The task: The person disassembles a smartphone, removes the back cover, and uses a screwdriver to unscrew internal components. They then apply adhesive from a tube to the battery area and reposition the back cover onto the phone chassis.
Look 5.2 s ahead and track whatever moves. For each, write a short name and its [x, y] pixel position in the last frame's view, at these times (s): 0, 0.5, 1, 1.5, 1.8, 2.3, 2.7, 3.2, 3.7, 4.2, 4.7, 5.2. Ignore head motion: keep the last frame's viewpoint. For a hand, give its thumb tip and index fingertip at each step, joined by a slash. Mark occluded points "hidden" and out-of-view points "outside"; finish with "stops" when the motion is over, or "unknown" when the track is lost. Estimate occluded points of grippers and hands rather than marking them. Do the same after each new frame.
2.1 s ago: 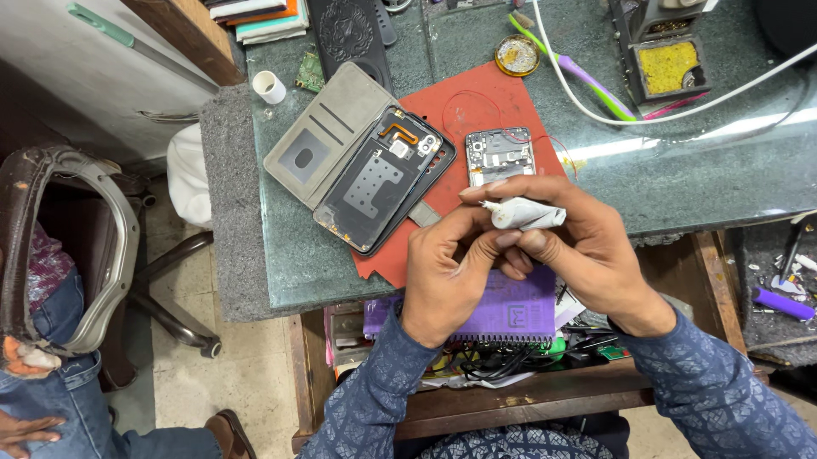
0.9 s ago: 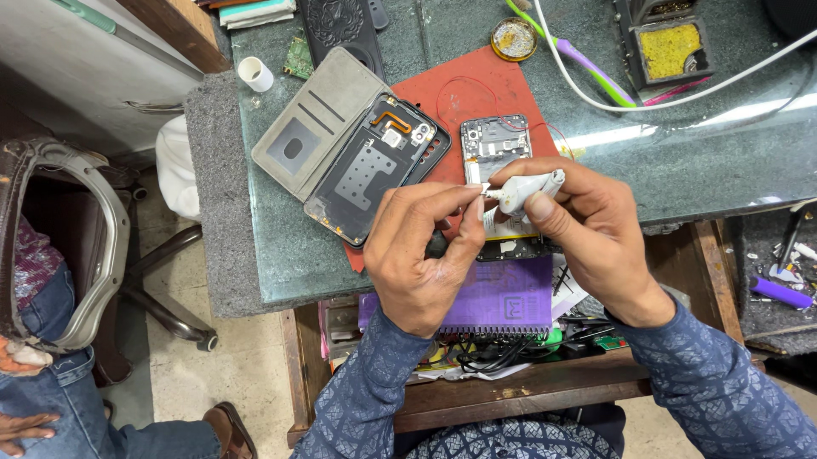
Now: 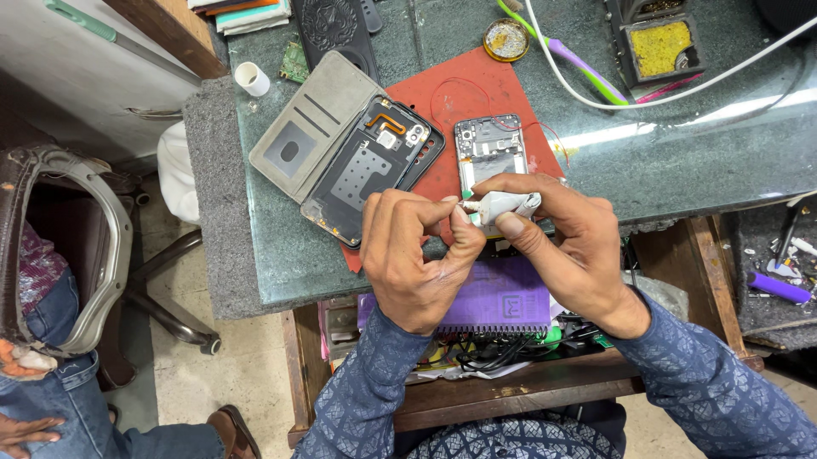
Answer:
white adhesive tube: [503, 205] [526, 192] [554, 178] [564, 179] [553, 178] [477, 179] [367, 171] [402, 164] [418, 167] [439, 184] [449, 191] [452, 194]
thin metal needle: hidden hidden hidden hidden hidden hidden hidden hidden hidden [520, 145] [522, 175] [523, 176]
left hand: [462, 209]/[447, 209] [437, 200]/[422, 200] [402, 215]/[397, 216] [410, 193]/[404, 221] [405, 185]/[362, 183] [488, 211]/[464, 145] [372, 178]/[381, 136] [409, 169]/[401, 125] [416, 181]/[411, 126] [442, 191]/[450, 153] [452, 196]/[464, 163] [454, 199]/[465, 166]
right hand: [502, 219]/[489, 187] [520, 205]/[503, 176] [559, 192]/[527, 176] [570, 191]/[536, 179] [548, 189]/[525, 168] [489, 196]/[479, 171] [441, 48]/[437, 63] outside outside [541, 143]/[555, 132] [539, 172]/[557, 164] [541, 170]/[560, 165]

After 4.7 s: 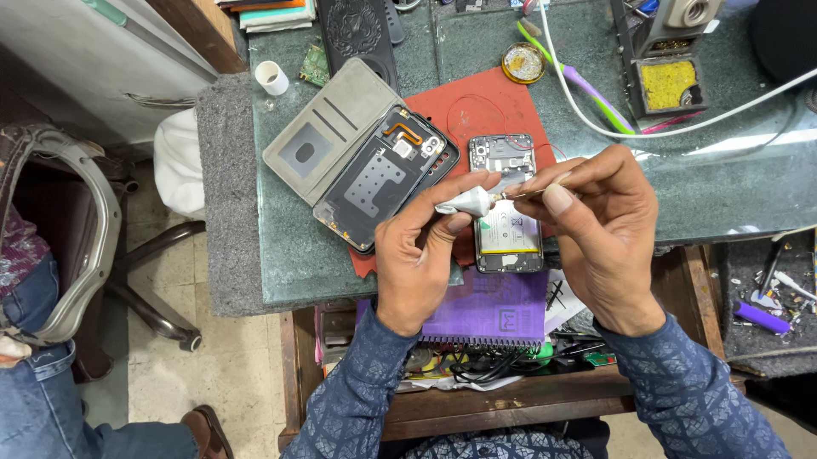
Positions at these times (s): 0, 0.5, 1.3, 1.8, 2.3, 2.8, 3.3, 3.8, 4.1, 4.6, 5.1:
white adhesive tube: [467, 203] [470, 206] [470, 205] [474, 206] [482, 207] [489, 210] [485, 209] [476, 206] stops
left hand: [470, 208]/[483, 177] [472, 211]/[484, 180] [471, 209]/[484, 181] [479, 211]/[488, 179] [484, 216]/[488, 178] [497, 224]/[491, 178] [491, 222]/[486, 180] [478, 215]/[487, 181] stops
right hand: [553, 191]/[571, 184] [556, 190]/[574, 185] [550, 191]/[568, 190] [543, 201]/[565, 194] [532, 203]/[553, 193] [529, 199]/[543, 202] [556, 188]/[573, 190] [551, 200]/[564, 194] [550, 202]/[564, 194] [551, 205]/[563, 197] [547, 208]/[564, 201]

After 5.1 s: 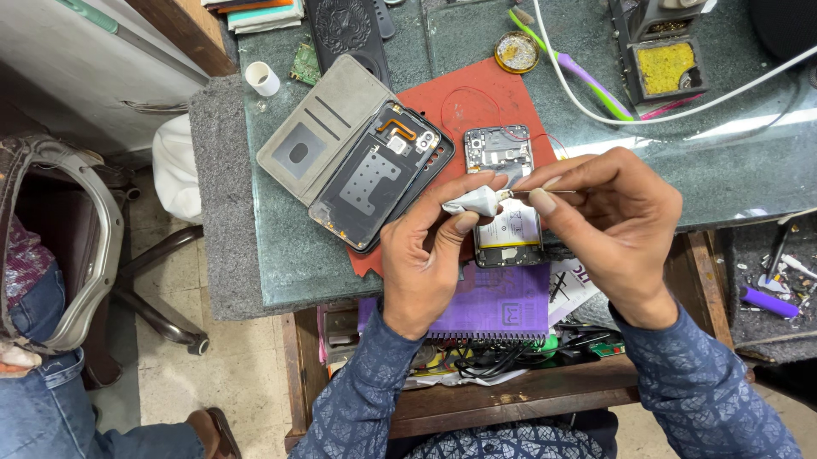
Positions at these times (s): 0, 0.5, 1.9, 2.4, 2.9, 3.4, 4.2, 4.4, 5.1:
white adhesive tube: [475, 201] [485, 201] [456, 203] [451, 202] [452, 203] [460, 204] [464, 205] [465, 206] [474, 212]
thin metal needle: [544, 191] [524, 183] [597, 151] [586, 139] [551, 171] [518, 201] [509, 205] [508, 207] [517, 208]
left hand: [477, 209]/[488, 177] [491, 213]/[490, 175] [453, 205]/[466, 180] [449, 205]/[463, 183] [450, 204]/[465, 184] [458, 204]/[470, 185] [462, 203]/[474, 185] stops
right hand: [546, 197]/[562, 190] [531, 192]/[547, 189] [585, 145]/[608, 143] [584, 139]/[605, 147] [578, 142]/[601, 138] [550, 188]/[545, 186] [546, 199]/[539, 195] [543, 197]/[537, 195] [533, 197]/[540, 201]

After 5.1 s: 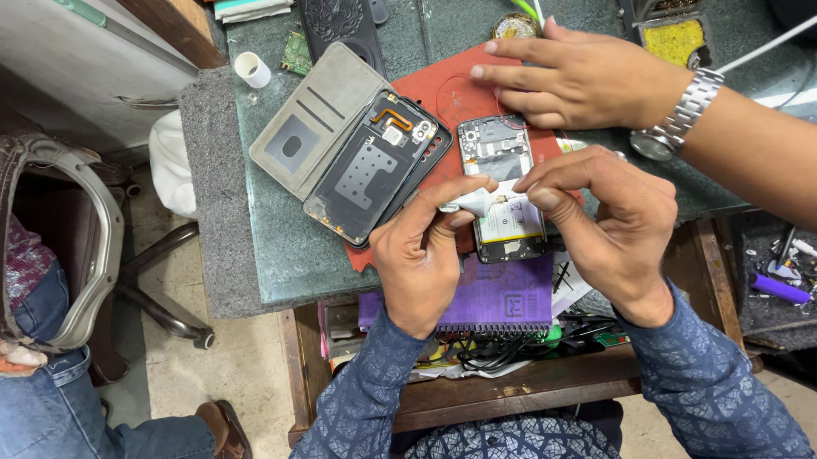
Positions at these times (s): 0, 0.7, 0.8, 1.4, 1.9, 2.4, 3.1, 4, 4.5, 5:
white adhesive tube: [472, 203] [474, 205] [476, 205] [479, 207] [476, 204] [477, 205] [491, 207] [455, 189] [435, 190] [434, 194]
left hand: [456, 199]/[477, 176] [460, 204]/[481, 178] [461, 204]/[482, 179] [457, 206]/[485, 179] [467, 200]/[485, 181] [470, 204]/[487, 185] [482, 212]/[504, 181] [441, 189]/[458, 162] [425, 189]/[443, 166] [428, 188]/[446, 172]
right hand: [533, 186]/[540, 190] [541, 183]/[542, 204] [544, 183]/[543, 208] [545, 180]/[547, 218] [531, 193]/[538, 205] [527, 194]/[536, 205] [525, 194]/[532, 208] outside/[588, 55] unknown

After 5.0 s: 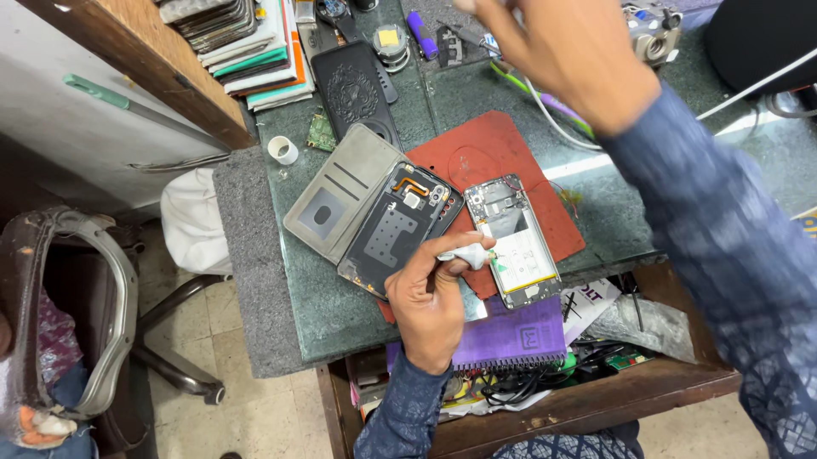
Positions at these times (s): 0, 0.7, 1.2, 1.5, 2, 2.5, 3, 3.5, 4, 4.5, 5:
white adhesive tube: [467, 255] [545, 243] [587, 274] [598, 272] [589, 255] [591, 243] [595, 227] [605, 217] [604, 230] stops
left hand: [460, 250]/[476, 237] [542, 242]/[551, 219] [583, 287]/[574, 276] [576, 294]/[566, 277] [541, 285]/[492, 240] [514, 264]/[488, 234] [501, 265]/[484, 239] stops
right hand: [484, 26]/[505, 25] [554, 270]/[584, 222] [589, 282]/[587, 254] [603, 274]/[593, 255] [592, 254]/[593, 243] [589, 240]/[593, 238] [597, 227]/[601, 224] [596, 225]/[588, 202] [587, 238]/[594, 222] stops

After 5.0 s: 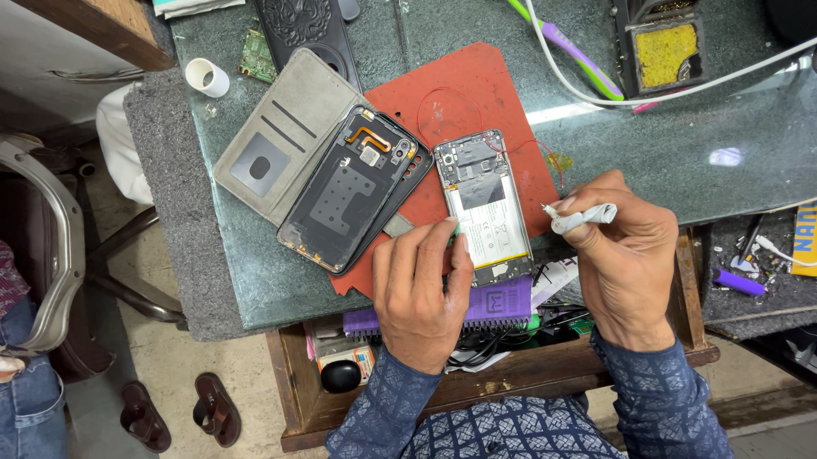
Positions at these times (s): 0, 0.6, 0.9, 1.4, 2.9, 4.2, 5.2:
white adhesive tube: [581, 218] [579, 220] [577, 220] [553, 228] [486, 211] [491, 209] [484, 218]
right hand: [561, 226]/[567, 212] [559, 228]/[564, 216] [558, 228]/[561, 217] [534, 236]/[537, 219] [484, 212]/[486, 214] [495, 204]/[493, 207] [490, 212]/[483, 213]

